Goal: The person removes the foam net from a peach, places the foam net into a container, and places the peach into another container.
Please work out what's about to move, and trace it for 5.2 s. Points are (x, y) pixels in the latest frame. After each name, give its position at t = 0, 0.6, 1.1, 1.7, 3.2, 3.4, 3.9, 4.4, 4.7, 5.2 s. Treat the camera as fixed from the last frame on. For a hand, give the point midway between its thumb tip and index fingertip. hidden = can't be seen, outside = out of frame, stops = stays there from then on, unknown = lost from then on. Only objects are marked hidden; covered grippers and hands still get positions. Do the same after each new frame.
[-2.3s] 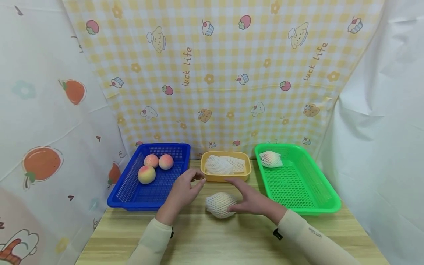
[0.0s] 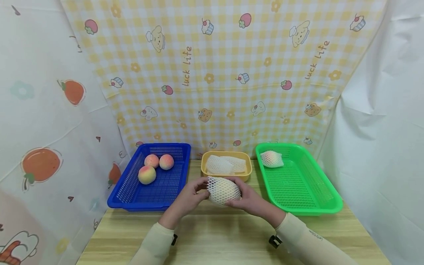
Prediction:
pale yellow peach: (224, 191) (221, 191) (214, 187) (209, 185) (209, 187) (208, 187) (208, 187) (206, 187) stops
white foam net: (223, 191) (221, 192) (219, 188) (221, 185) (234, 158) (234, 155) (230, 149) (229, 149) (225, 155) (226, 161)
left hand: (211, 188) (215, 190) (213, 188) (207, 185) (207, 185) (207, 185) (206, 185) stops
right hand: (221, 192) (219, 192) (219, 190) (224, 189) (239, 159) (238, 154) (234, 148) (234, 148) (231, 156) (225, 162)

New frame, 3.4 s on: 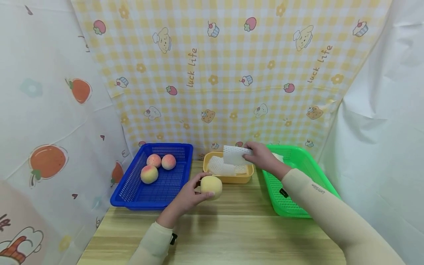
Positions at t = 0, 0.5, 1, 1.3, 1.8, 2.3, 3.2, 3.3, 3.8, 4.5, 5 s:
white foam net: (237, 155) (232, 150) (231, 150) (227, 156) (229, 162) (227, 162) (224, 163) (224, 163) (226, 161) (232, 162) (232, 162)
right hand: (241, 155) (237, 149) (236, 149) (233, 157) (227, 163) (225, 163) (222, 168) (222, 168) (225, 164) (226, 162) (232, 177)

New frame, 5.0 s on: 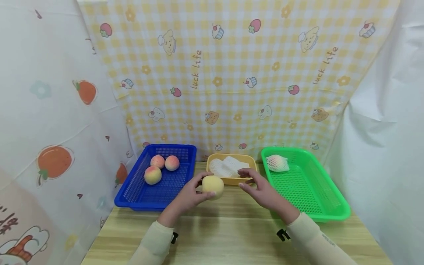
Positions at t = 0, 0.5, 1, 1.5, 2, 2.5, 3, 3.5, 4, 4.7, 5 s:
pale yellow peach: (213, 187) (213, 187) (207, 183) (180, 168) (173, 164) (173, 165) (172, 171) stops
left hand: (212, 184) (212, 185) (206, 182) (180, 167) (174, 163) (172, 165) (172, 172) (172, 171) (171, 172) (172, 163) (179, 159)
right hand: (236, 179) (235, 181) (234, 183) (236, 185) (235, 187) (236, 189) (236, 192) (236, 194) (235, 196) stops

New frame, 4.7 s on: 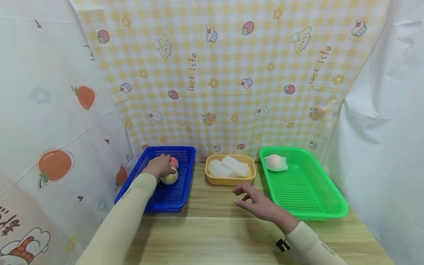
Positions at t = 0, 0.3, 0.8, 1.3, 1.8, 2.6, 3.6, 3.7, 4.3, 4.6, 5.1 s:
left hand: (170, 165) (178, 161) (201, 171) (219, 179) (245, 191) (277, 199) (292, 203) stops
right hand: (232, 198) (233, 198) (234, 198) (246, 195) (267, 188) (286, 186) (286, 175) (284, 170) (275, 159) (272, 159) (271, 162)

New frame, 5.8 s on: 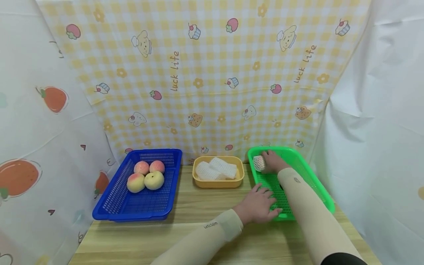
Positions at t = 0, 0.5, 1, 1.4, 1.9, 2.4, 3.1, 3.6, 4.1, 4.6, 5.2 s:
pink and yellow peach: (262, 163) (263, 160) (263, 159) (261, 161) (253, 164) (240, 174) (220, 185) (217, 193) (215, 210) stops
white foam net: (260, 163) (260, 160) (261, 159) (259, 160) (251, 164) (239, 174) (218, 185) (215, 193) (213, 210) stops
left hand: (278, 207) (278, 207) (278, 208) (277, 208) (276, 212) (229, 197) (199, 189) stops
right hand: (260, 163) (261, 161) (262, 159) (259, 161) (250, 166) (236, 176) (216, 187) (213, 194) (212, 211) (210, 213) (209, 213)

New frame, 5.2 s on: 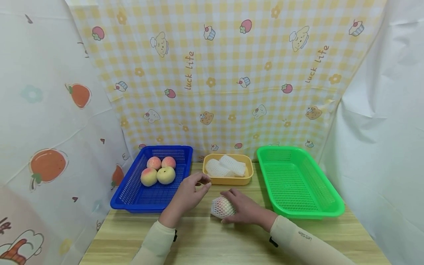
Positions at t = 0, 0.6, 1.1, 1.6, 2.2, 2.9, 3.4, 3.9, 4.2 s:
pink and yellow peach: (224, 208) (225, 207) (226, 207) (226, 207) (227, 202) (227, 196) (226, 196) (222, 193) (222, 192)
white foam net: (223, 208) (225, 207) (225, 207) (225, 208) (226, 202) (226, 196) stops
left hand: (208, 185) (208, 187) (209, 191) (210, 191) (207, 189) (213, 195) (217, 195) stops
right hand: (219, 208) (226, 195) (228, 199) (225, 204) (224, 202) (223, 196) stops

